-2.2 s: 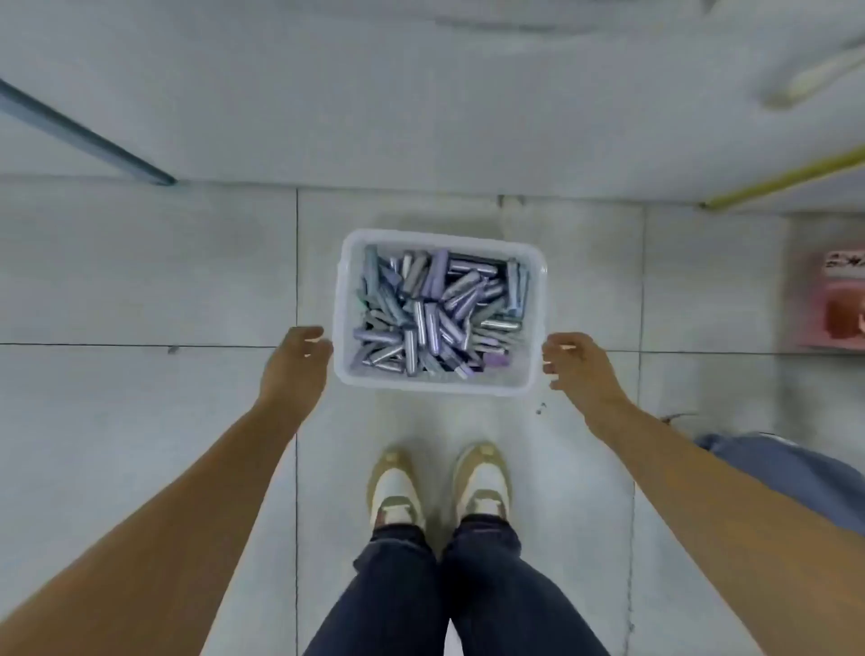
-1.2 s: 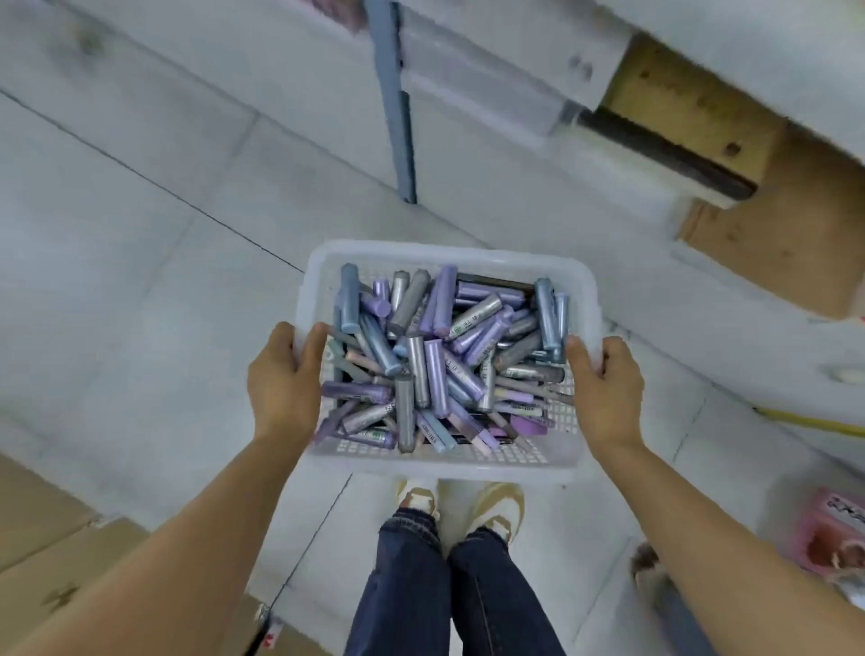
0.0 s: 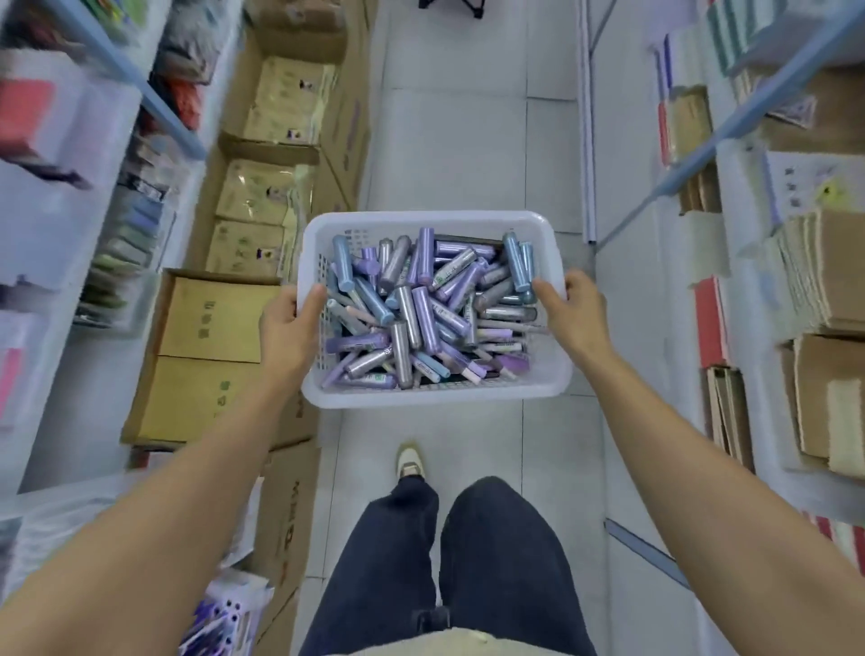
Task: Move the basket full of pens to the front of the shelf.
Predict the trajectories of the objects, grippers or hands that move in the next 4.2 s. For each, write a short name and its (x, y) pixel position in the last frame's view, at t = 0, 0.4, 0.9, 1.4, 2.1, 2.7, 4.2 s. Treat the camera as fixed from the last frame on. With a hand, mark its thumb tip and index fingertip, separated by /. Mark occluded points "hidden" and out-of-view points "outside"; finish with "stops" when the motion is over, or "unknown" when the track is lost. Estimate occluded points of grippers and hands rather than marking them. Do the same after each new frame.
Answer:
white plastic basket of pens: (432, 308) (456, 87) outside outside outside outside outside
left hand: (321, 284)/(324, 312) (358, 51)/(361, 84) outside outside outside outside outside
right hand: (537, 279)/(549, 295) (549, 58)/(558, 76) outside outside outside outside outside

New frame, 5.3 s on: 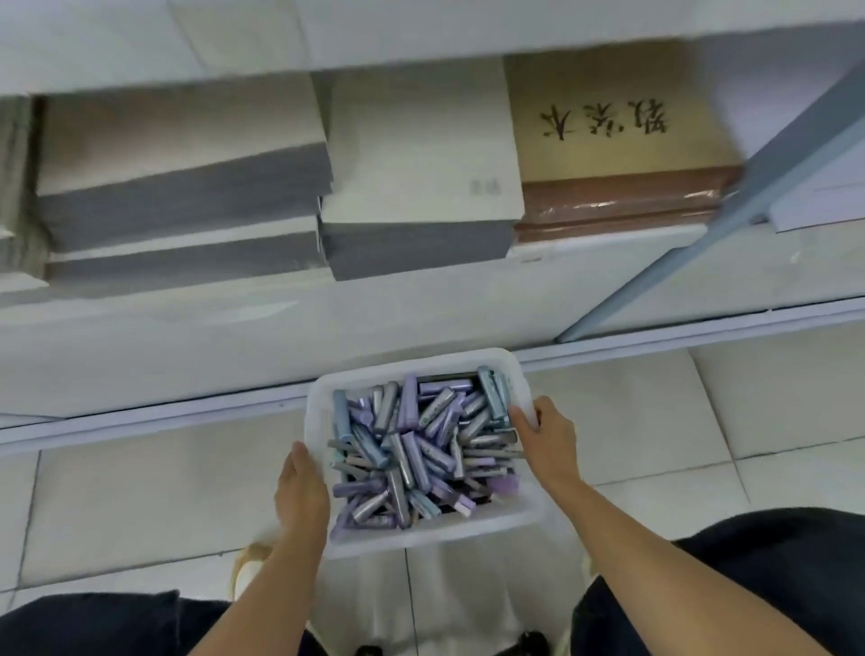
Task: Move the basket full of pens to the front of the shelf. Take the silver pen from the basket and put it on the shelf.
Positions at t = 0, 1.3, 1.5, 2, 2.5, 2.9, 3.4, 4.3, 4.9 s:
white plastic basket of pens: (424, 452) (407, 465) (407, 465) (407, 465) (407, 465) (407, 465) (407, 465) (407, 465) hidden
silver pen tube: hidden hidden hidden hidden (403, 440) (324, 434) (335, 436) hidden hidden
purple pen tube: hidden (447, 419) (451, 406) (406, 408) (377, 431) (320, 457) (333, 452) outside hidden
left hand: (292, 444)/(304, 451) (408, 452)/(395, 432) (386, 438)/(392, 425) (405, 418)/(409, 432) (393, 439)/(402, 464) (345, 443)/(351, 470) (354, 446)/(353, 465) unknown
right hand: (514, 407)/(532, 426) (441, 422)/(446, 415) (452, 401)/(456, 399) (424, 397)/(418, 375) (399, 403)/(397, 397) (387, 450)/(405, 419) (399, 421)/(402, 405) unknown

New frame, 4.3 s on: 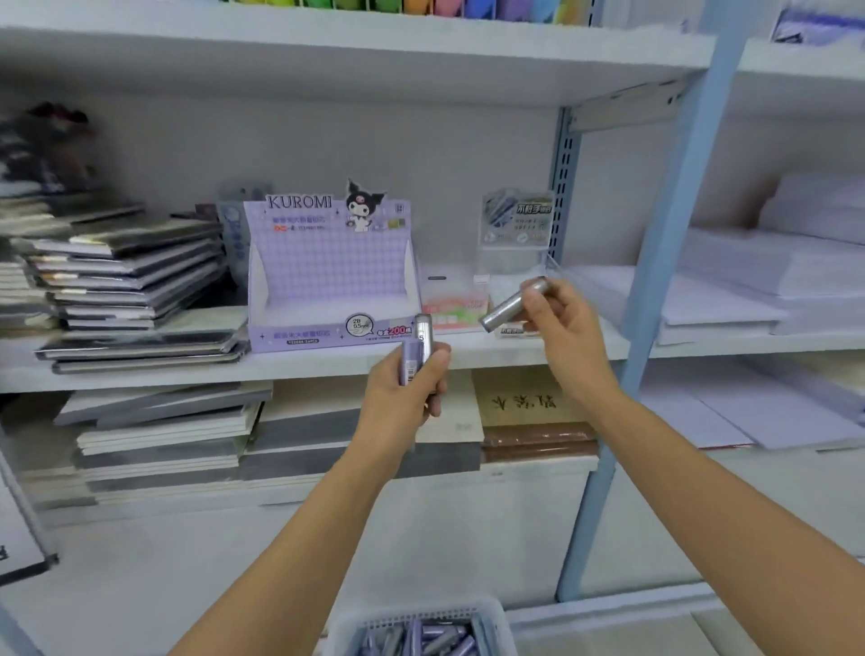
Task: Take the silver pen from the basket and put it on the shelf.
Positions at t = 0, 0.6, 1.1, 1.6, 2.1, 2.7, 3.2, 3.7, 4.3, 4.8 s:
silver pen tube: (514, 304) (542, 264) (492, 265) (487, 269) (488, 264) (490, 257) stops
silver pen tube: (424, 341) (449, 237) (438, 228) (445, 236) (473, 235) (511, 260) (495, 275) (493, 277) hidden hidden
purple pen tube: (411, 361) (438, 247) (420, 236) (425, 244) (442, 246) (433, 239) (435, 265) (446, 264) (467, 265) (469, 252)
silver pen tube: hidden (431, 317) (414, 304) (424, 309) (433, 314) (432, 310) (426, 317) (422, 318) (437, 319) (443, 313)
left hand: (444, 346)/(449, 354) (465, 237)/(468, 240) (448, 227)/(445, 236) (454, 234)/(449, 240) (474, 240)/(472, 242) (452, 220)/(452, 260) (441, 237)/(443, 266) (454, 240)/(464, 259) (482, 241)/(487, 266) (471, 241)/(480, 242)
right hand: (528, 293)/(519, 291) (549, 247)/(543, 246) (493, 260)/(491, 260) (489, 268)/(489, 255) (486, 218)/(480, 207) (520, 247)/(514, 231) (502, 262)/(490, 253) (490, 263)/(487, 250) (483, 238)/(469, 237) (489, 254)/(483, 245)

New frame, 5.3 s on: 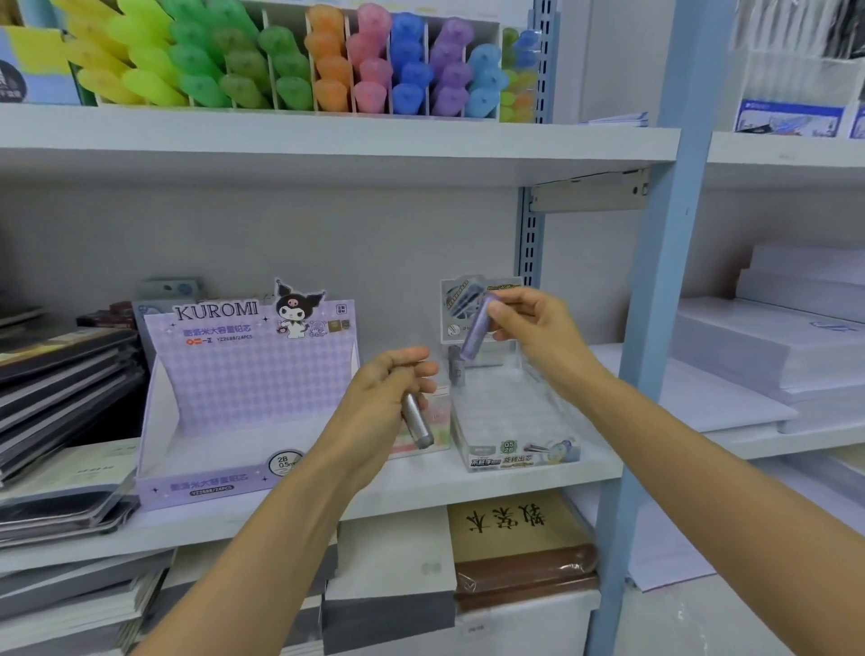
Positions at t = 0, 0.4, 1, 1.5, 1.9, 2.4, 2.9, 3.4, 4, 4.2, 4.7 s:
purple pen tube: (478, 327) (475, 350) (478, 360) (476, 358) (475, 355) (475, 355) (475, 355) (475, 355) (475, 355) (475, 355) hidden
silver pen tube: (415, 419) (405, 399) (398, 402) (436, 399) (454, 371) (479, 407) (475, 360) (463, 375) (453, 418) hidden hidden
left hand: (413, 372)/(431, 355) (408, 358)/(414, 354) (413, 378)/(424, 357) (451, 385)/(453, 366) (455, 383)/(459, 369) (482, 393)/(480, 390) (489, 489)/(492, 423) (479, 498)/(486, 434) outside outside outside
right hand: (491, 307)/(485, 301) (479, 335)/(479, 332) (479, 349)/(475, 340) (457, 359)/(440, 344) (488, 373)/(483, 368) (457, 387)/(451, 368) (479, 349)/(470, 334) (463, 372)/(463, 364) outside outside outside

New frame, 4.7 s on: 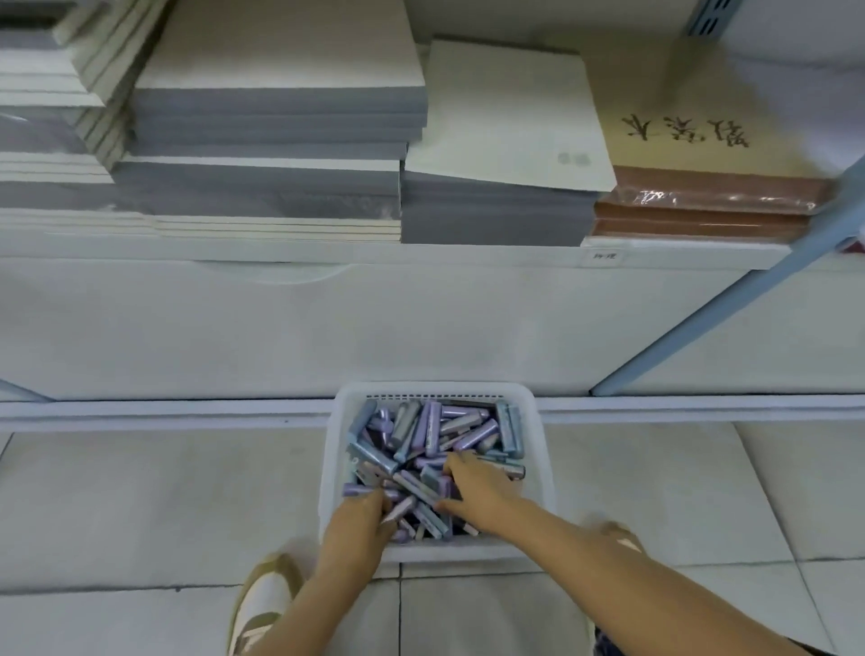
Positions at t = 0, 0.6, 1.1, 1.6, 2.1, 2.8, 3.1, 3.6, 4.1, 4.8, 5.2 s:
silver pen tube: hidden (374, 454) (322, 456) (273, 485) (295, 480) (287, 448) (290, 315) hidden hidden hidden hidden
light blue pen tube: hidden hidden (344, 487) (289, 496) (310, 494) (296, 468) (303, 351) outside hidden hidden hidden
purple pen tube: hidden (419, 483) (400, 457) (311, 459) (333, 456) (310, 440) (325, 318) outside hidden outside hidden
purple pen tube: hidden hidden hidden hidden (430, 464) (363, 443) (385, 321) hidden outside outside hidden
left hand: (404, 520)/(391, 513) (403, 450)/(404, 471) (351, 462)/(353, 470) (318, 473)/(311, 501) (337, 472)/(335, 484) (329, 442)/(320, 467) (341, 311)/(358, 347) unknown
right hand: (432, 502)/(443, 469) (395, 468)/(420, 477) (385, 442)/(387, 445) (356, 469)/(361, 466) (440, 451)/(459, 452) (372, 452)/(372, 444) (408, 297)/(391, 302) unknown

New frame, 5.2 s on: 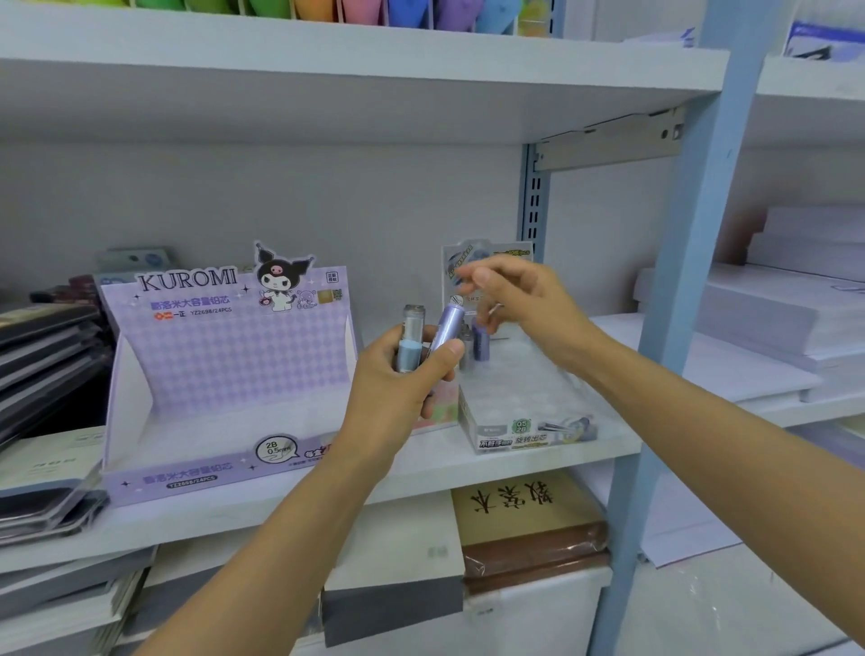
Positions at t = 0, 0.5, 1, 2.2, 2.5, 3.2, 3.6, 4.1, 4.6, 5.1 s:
silver pen tube: (412, 326) (390, 311) (428, 321) (445, 353) (465, 365) (483, 335) (470, 352) (472, 363) hidden hidden
light blue pen tube: (408, 358) (375, 343) (407, 349) (409, 372) (426, 373) (415, 397) (413, 393) (442, 380) (468, 348) (517, 389)
purple pen tube: (446, 331) (448, 322) (480, 345) (495, 341) (495, 341) (495, 341) (495, 341) (495, 341) (495, 341) hidden
left hand: (457, 339)/(444, 342) (436, 320)/(432, 326) (462, 329)/(465, 329) (464, 360)/(455, 358) (487, 366)/(475, 359) (420, 354)/(438, 368) (421, 377)/(425, 374) (454, 392)/(455, 360) (459, 348)/(457, 330) (516, 382)/(500, 341)
right hand: (474, 274)/(458, 277) (474, 336)/(460, 328) (466, 310)/(460, 296) (482, 300)/(478, 303) (479, 345)/(460, 328) (492, 319)/(494, 309) (470, 342)/(468, 329) (471, 323)/(459, 310) (489, 388)/(510, 361) (518, 348)/(504, 341)

